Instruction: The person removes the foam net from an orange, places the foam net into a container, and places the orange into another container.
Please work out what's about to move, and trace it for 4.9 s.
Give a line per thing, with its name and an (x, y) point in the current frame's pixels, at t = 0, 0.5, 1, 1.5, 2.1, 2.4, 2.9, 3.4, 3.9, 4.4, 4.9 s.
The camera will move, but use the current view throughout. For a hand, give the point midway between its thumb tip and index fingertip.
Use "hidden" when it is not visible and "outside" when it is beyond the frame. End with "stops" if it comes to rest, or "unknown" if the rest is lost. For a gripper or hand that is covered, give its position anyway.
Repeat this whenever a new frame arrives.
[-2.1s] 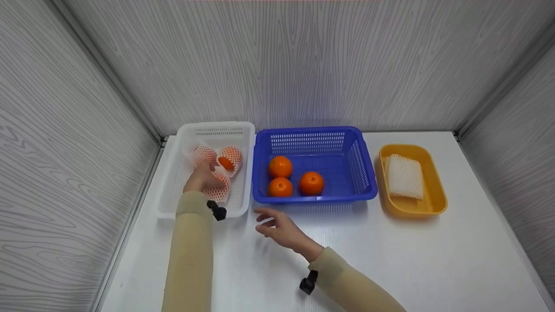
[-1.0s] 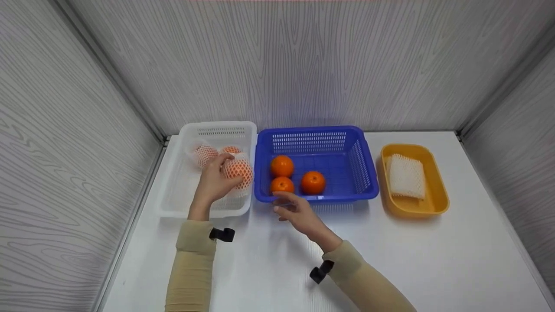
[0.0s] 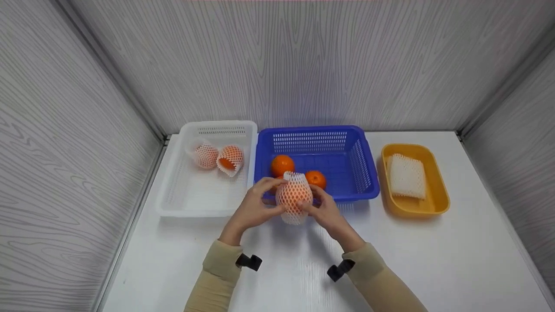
orange: (295, 198) (308, 220) (314, 236) (314, 238) (315, 242) stops
white foam net: (295, 198) (308, 218) (314, 235) (314, 237) stops
left hand: (284, 191) (296, 205) (307, 227) stops
right hand: (296, 189) (309, 210) (315, 225) (316, 227) (315, 226) (315, 225) (317, 226) (314, 225) (318, 222) (319, 229) (318, 223)

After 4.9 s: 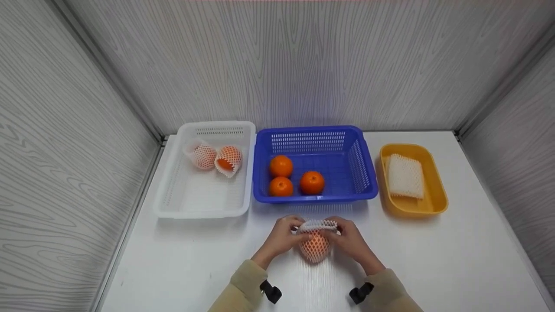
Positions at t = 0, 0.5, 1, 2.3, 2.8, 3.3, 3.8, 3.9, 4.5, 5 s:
white foam net: (316, 240) (316, 239) (315, 239) (317, 230) (322, 218) (335, 208) (369, 186) (378, 181) (406, 171) (406, 175)
left hand: (308, 230) (308, 228) (307, 231) (309, 225) (311, 227) (311, 236) (312, 238) stops
right hand: (316, 224) (319, 230) (315, 226) (317, 222) (322, 211) (335, 203) (372, 180) (380, 175) (410, 164) (412, 170)

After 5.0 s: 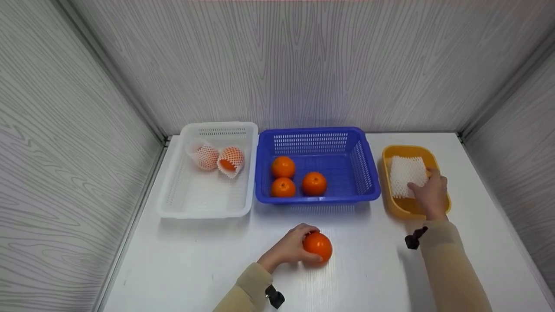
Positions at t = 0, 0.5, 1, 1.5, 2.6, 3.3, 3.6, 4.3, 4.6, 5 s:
orange: (317, 249) (316, 249) (315, 245) (313, 236) (293, 179) (293, 162) (295, 158) (299, 168) (299, 170) (303, 176)
left hand: (317, 240) (317, 240) (315, 239) (314, 230) (294, 172) (292, 154) (295, 150) (299, 161) (299, 163) (303, 166)
right hand: (415, 171) (414, 172) (408, 172) (400, 173) (373, 188) stops

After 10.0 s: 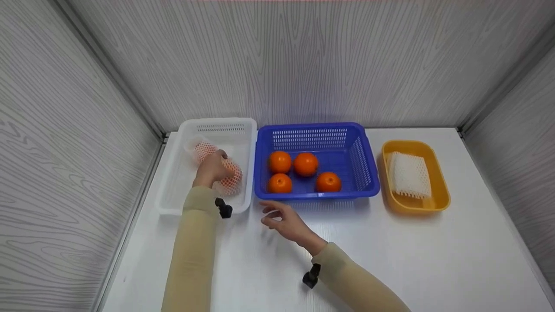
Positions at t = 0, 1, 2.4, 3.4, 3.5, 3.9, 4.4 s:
orange: (228, 174) (222, 180) (296, 197) (316, 224) (314, 226) (314, 230) (313, 232)
white foam net: (228, 177) (225, 182) (298, 195) (316, 222) (315, 224) (315, 228) (313, 230)
left hand: (227, 162) (225, 169) (297, 190) (308, 217) (307, 221) (308, 229) (309, 220)
right hand: (256, 207) (253, 206) (315, 193) (324, 207) (322, 210) (319, 216) (318, 218)

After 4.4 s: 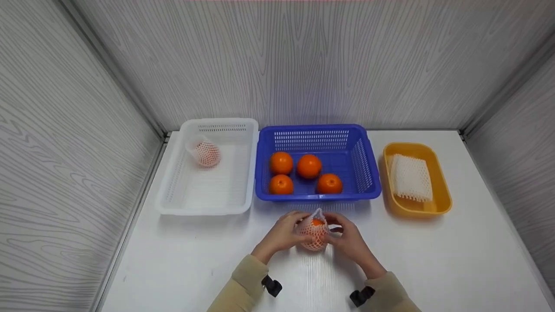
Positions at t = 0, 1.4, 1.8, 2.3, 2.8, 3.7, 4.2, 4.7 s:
orange: (314, 234) (316, 240) (317, 241) (315, 241) (317, 240) (316, 239) (318, 241) (316, 246)

